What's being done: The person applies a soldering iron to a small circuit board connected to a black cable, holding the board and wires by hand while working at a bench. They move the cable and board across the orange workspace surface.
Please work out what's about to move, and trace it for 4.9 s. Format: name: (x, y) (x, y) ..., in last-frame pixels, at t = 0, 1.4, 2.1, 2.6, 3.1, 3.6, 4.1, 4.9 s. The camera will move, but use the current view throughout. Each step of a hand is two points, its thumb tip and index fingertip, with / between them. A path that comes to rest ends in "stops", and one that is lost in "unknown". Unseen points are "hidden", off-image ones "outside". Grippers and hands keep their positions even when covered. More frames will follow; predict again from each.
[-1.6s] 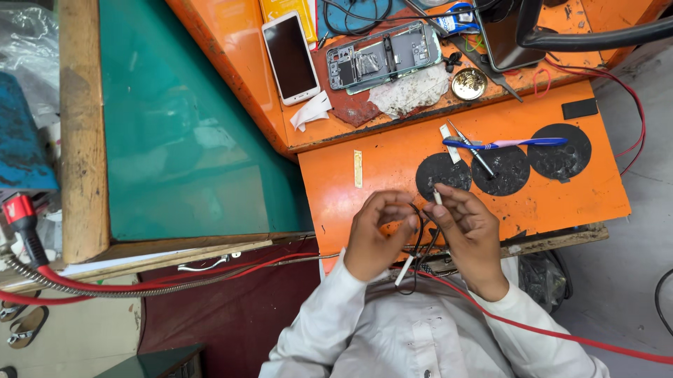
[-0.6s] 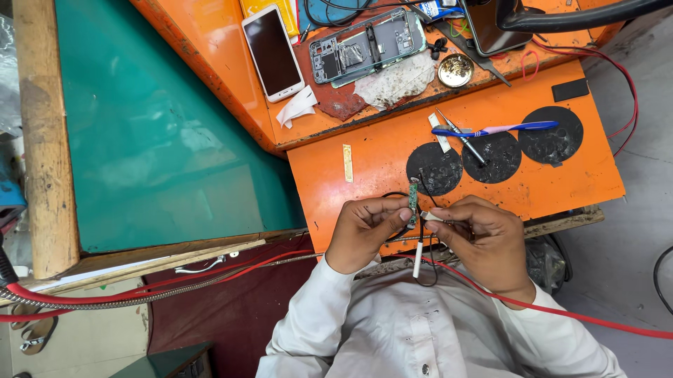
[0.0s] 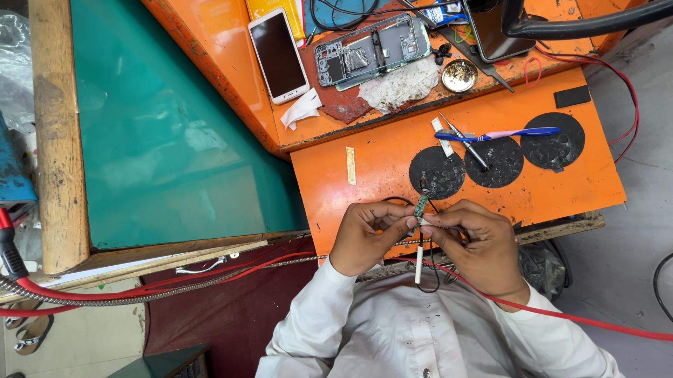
braided charging cable with white plug: (300, 260) (290, 248) (299, 246) stops
left hand: (411, 223)/(414, 213) (398, 205)/(405, 195) (404, 208)/(409, 203) (404, 209)/(409, 204) (403, 208)/(409, 201) (409, 212)/(411, 203) (413, 213)/(413, 209) (412, 211)/(416, 203)
right hand: (426, 231)/(427, 220) (429, 218)/(430, 203) (418, 222)/(421, 205) (416, 220)/(422, 205) (431, 213)/(424, 202) (429, 211)/(422, 206) stops

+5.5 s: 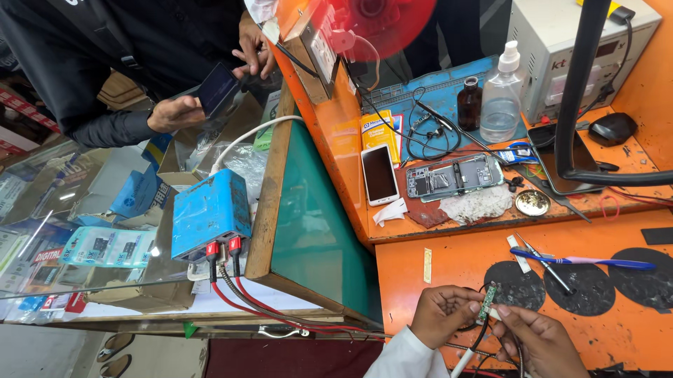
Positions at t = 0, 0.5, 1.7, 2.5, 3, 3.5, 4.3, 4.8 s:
small green circuit board with black cable: (487, 303) (495, 308) (400, 277) (424, 270) (447, 271) (452, 279) (457, 294) (458, 296)
cream plastic casing strip: (427, 265) (427, 265) (427, 265) (460, 249) (457, 291) (459, 293) (453, 282) (453, 285)
left hand: (474, 306)/(480, 299) (487, 327)/(489, 314) (385, 283)/(380, 268) (416, 287)/(415, 269) (432, 283)/(437, 270) (440, 293)/(442, 280) (442, 305)/(446, 295) (442, 306)/(445, 297)
right hand: (508, 311)/(493, 314) (508, 325)/(495, 321) (638, 307)/(631, 305) (476, 259)/(477, 254) (478, 310)/(472, 305) (465, 313)/(454, 299) (467, 303)/(458, 298) (470, 299)/(457, 302)

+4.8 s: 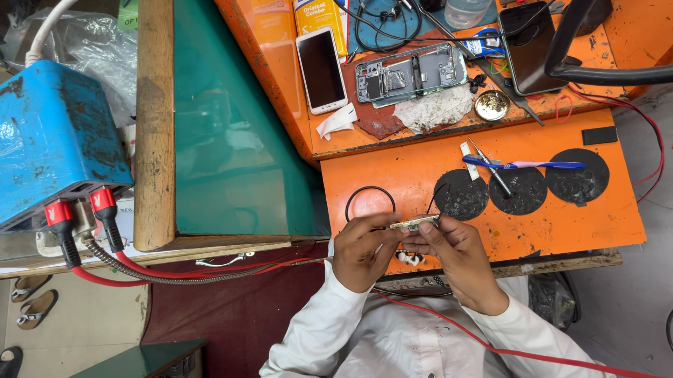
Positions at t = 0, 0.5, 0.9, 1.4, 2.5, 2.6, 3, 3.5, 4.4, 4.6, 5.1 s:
small green circuit board with black cable: (414, 224) (411, 227) (418, 233) (423, 239) (425, 241) (424, 241) (416, 243) (421, 238) (414, 235) (419, 239) (425, 232)
cream plastic casing strip: (415, 220) (416, 222) (417, 229) (421, 233) (424, 239) (424, 239) (417, 241) (427, 234) (421, 230) (426, 234) (433, 227)
left hand: (398, 238)/(402, 230) (400, 240)/(402, 220) (401, 243)/(407, 229) (405, 238)/(414, 231) (414, 254)/(420, 243) (414, 252)/(420, 244) (414, 250)/(416, 243) (416, 244)/(412, 242) (406, 239)/(404, 230) (408, 240)/(407, 234) (411, 237)/(408, 224)
right hand: (426, 226)/(411, 227) (431, 228)/(430, 214) (433, 232)/(441, 223) (442, 236)/(454, 212) (440, 239)/(448, 212) (432, 244)/(433, 224) (438, 249)/(434, 236) (435, 242)/(432, 230) stops

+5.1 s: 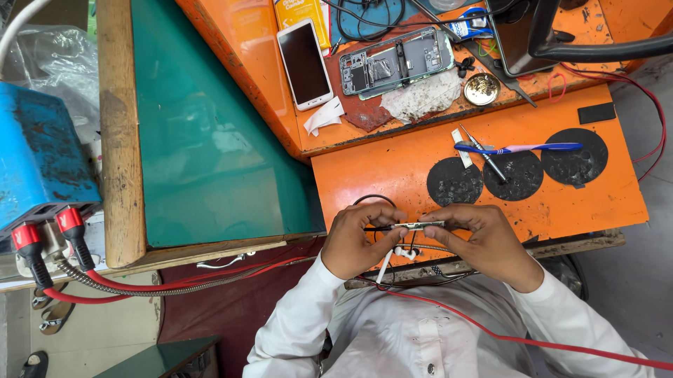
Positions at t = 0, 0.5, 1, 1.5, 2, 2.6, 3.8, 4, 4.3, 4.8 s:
left hand: (404, 232)/(400, 219) (401, 238)/(397, 233) (403, 240)/(402, 232) (404, 240)/(406, 236) (403, 235)/(401, 227) (396, 246)/(406, 238) (397, 225)/(397, 225) (384, 220)/(388, 221) (387, 221)/(389, 220) (388, 224)/(391, 223)
right hand: (430, 237)/(424, 221) (436, 230)/(433, 218) (438, 233)/(432, 224) (436, 235)/(433, 225) (441, 231)/(435, 220) (447, 237)/(437, 231) (432, 237)/(429, 219) (433, 246)/(439, 214) (446, 233)/(441, 222) (442, 235)/(437, 217)

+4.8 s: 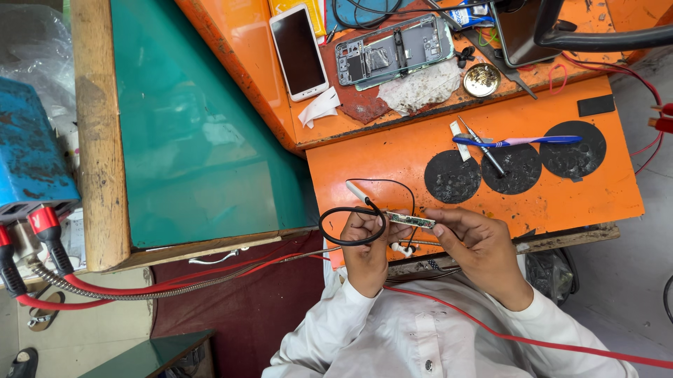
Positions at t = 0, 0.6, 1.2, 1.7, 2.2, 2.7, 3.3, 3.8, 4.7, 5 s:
small green circuit board with black cable: (410, 220) (408, 219) (409, 224) (409, 222) (408, 217) (384, 224) (377, 223) (379, 223) (398, 229) (413, 237)
cream plastic casing strip: (410, 218) (408, 217) (409, 222) (409, 220) (408, 216) (385, 223) (378, 222) (380, 222) (399, 228) (413, 236)
silver precision screwdriver: (484, 150) (484, 150) (484, 150) (484, 150) (484, 150) (484, 150) (480, 148) (542, 175) (467, 203) (444, 218)
left hand: (384, 219)/(386, 218) (380, 218)/(382, 216) (384, 221)/(386, 219) (387, 220)/(386, 218) (379, 205)/(385, 211) (360, 214)/(366, 215) (357, 216)/(356, 207) (362, 218)/(360, 206) (381, 222)/(380, 214) (396, 242)/(393, 222)
right hand: (439, 230)/(434, 212) (439, 238)/(435, 214) (440, 236)/(435, 221) (430, 233)/(424, 223) (429, 229)/(437, 219) (493, 203)/(499, 189) (483, 160)/(495, 161) (562, 170)/(561, 172) (495, 189)/(489, 184) (472, 198)/(465, 195)

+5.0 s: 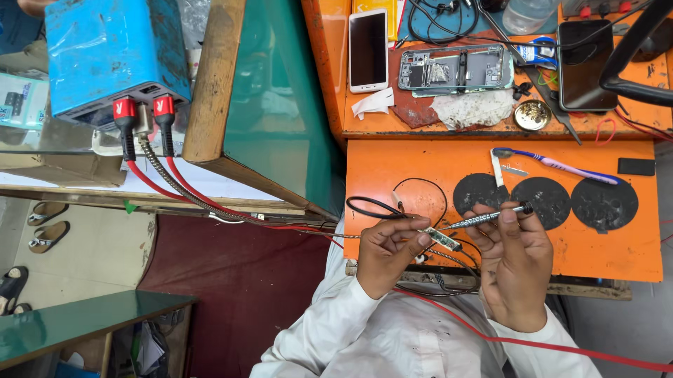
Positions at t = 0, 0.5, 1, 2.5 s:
small green circuit board with black cable: (442, 239) (438, 249) (437, 246) (422, 228)
cream plastic casing strip: (443, 238) (439, 248) (438, 245) (423, 227)
silver precision screwdriver: (486, 217) (491, 224) (488, 231) (491, 240)
right hand: (510, 213)/(503, 209) (512, 221)/(507, 215) (480, 236)/(497, 227) (475, 242)/(487, 233)

